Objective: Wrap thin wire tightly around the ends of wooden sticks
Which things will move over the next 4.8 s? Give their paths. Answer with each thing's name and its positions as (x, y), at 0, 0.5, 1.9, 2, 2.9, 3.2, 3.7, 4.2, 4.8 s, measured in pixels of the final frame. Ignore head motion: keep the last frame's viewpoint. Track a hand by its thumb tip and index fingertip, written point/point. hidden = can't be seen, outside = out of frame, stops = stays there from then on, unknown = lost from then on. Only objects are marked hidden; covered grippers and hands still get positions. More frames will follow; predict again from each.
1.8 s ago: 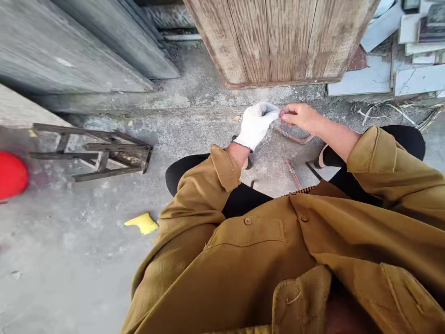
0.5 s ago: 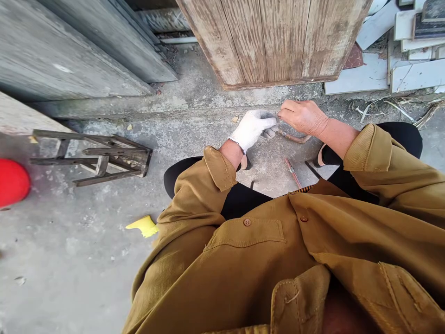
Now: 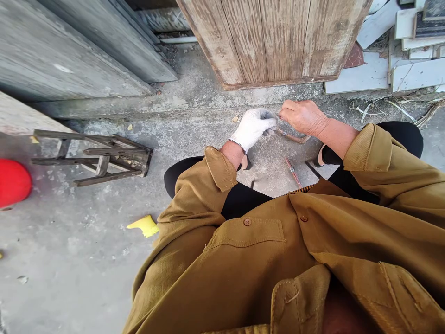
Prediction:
left hand: (275, 125)/(276, 123) (276, 123)/(275, 123) (275, 120)/(276, 119) (276, 119)/(276, 119) (273, 118)/(276, 118) (273, 120)/(276, 118) (272, 116)/(275, 115) stops

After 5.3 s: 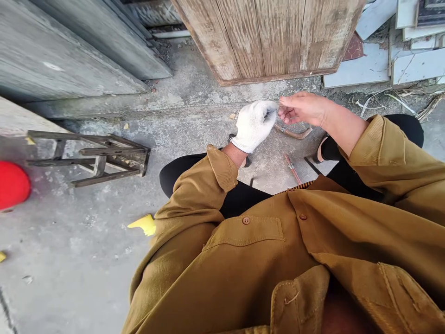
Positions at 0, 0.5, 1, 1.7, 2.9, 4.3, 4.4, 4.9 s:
thin metal wire: (279, 106) (281, 116) (280, 123) (280, 122) (279, 114) (281, 126) (281, 126) (280, 121)
left hand: (269, 114)/(274, 111) (274, 122)/(279, 119) (273, 127)/(274, 128) (272, 124)/(274, 124) (278, 119)/(277, 120) (280, 129)/(279, 130) (280, 128)/(279, 130) (276, 126)/(277, 125)
right hand: (271, 101)/(281, 112) (275, 117)/(286, 116) (283, 128)/(286, 128) (287, 129)/(290, 128) (280, 116)/(282, 118) (288, 130)/(286, 132) unknown

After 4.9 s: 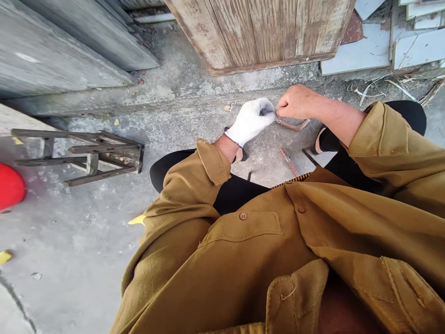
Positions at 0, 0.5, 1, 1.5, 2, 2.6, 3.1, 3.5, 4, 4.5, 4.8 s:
left hand: (272, 118)/(273, 116) (272, 114)/(273, 117) (267, 113)/(269, 113) (271, 116)/(272, 115) (275, 114)/(275, 123) (279, 116)/(277, 127) (281, 120)/(277, 128) (268, 121)/(269, 123) (276, 115)/(274, 119) (276, 119)/(279, 119) (269, 117)/(272, 117)
right hand: (281, 115)/(280, 120) (279, 112)/(280, 118) (278, 111)/(279, 116) (269, 123)/(278, 122) (277, 119)/(286, 120) (273, 122)/(281, 126) (281, 122)/(283, 120) (271, 116)/(283, 116) (275, 118)/(282, 118) (278, 116)/(276, 117) (273, 111)/(282, 112)

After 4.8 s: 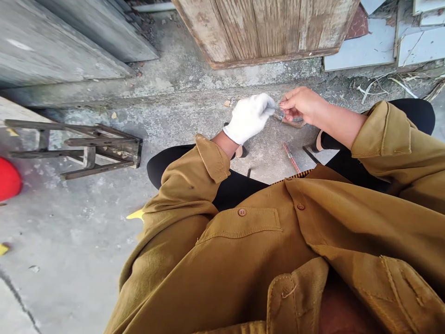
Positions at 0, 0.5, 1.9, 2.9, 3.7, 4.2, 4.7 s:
bent wooden stick with wire binding: (290, 122) (290, 122) (290, 122) (290, 122) (290, 122) (286, 123) (283, 111)
thin metal wire: (277, 108) (274, 96) (272, 99) (276, 108) hidden hidden hidden
left hand: (270, 113)/(273, 112) (273, 105)/(274, 107) (273, 100)/(277, 105) (281, 111)/(277, 117) (252, 140)/(251, 141) (248, 166)/(248, 173) unknown
right hand: (274, 106)/(283, 107) (283, 95)/(276, 93) (276, 100)/(279, 104) (276, 106)/(281, 106) (287, 111)/(293, 112) (287, 130)/(289, 126) (286, 121)/(285, 117)

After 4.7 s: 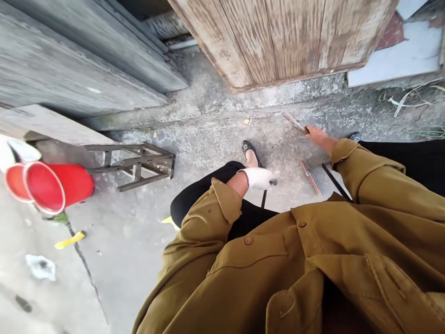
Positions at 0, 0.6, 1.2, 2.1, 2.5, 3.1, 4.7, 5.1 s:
bent wooden stick with wire binding: (303, 129) (294, 133) hidden hidden outside outside hidden hidden
right hand: (306, 136)/(305, 131) (311, 109)/(305, 89) (355, 42)/(320, 68) (379, 88)/(365, 84) (397, 67)/(371, 48) (370, 76)/(356, 27) (370, 40)/(355, 56) unknown

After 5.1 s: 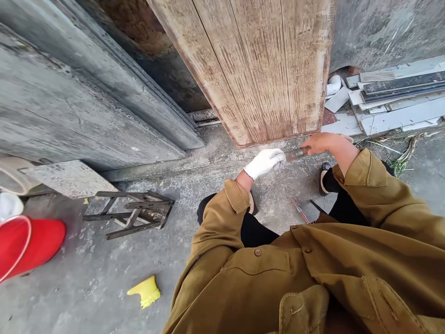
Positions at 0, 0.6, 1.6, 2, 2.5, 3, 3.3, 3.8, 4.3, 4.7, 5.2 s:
bent wooden stick with wire binding: (304, 118) (306, 115) (315, 103) (313, 103) (297, 118) (277, 141) (294, 119) (292, 121) (287, 127) (282, 135) (287, 126)
thin metal wire: (291, 144) (296, 146) (288, 137) (288, 139) (287, 139) (286, 139) (285, 140) (283, 138) (277, 136) stops
left hand: (284, 157)/(284, 164) (283, 146)/(287, 154) (273, 136)/(274, 137) (277, 135)/(278, 140) (281, 138)/(281, 148) (281, 140)/(278, 147) (278, 137)/(279, 144) (277, 133)/(280, 141) (274, 129)/(279, 141) (278, 133)/(279, 145) (274, 138)/(269, 135)

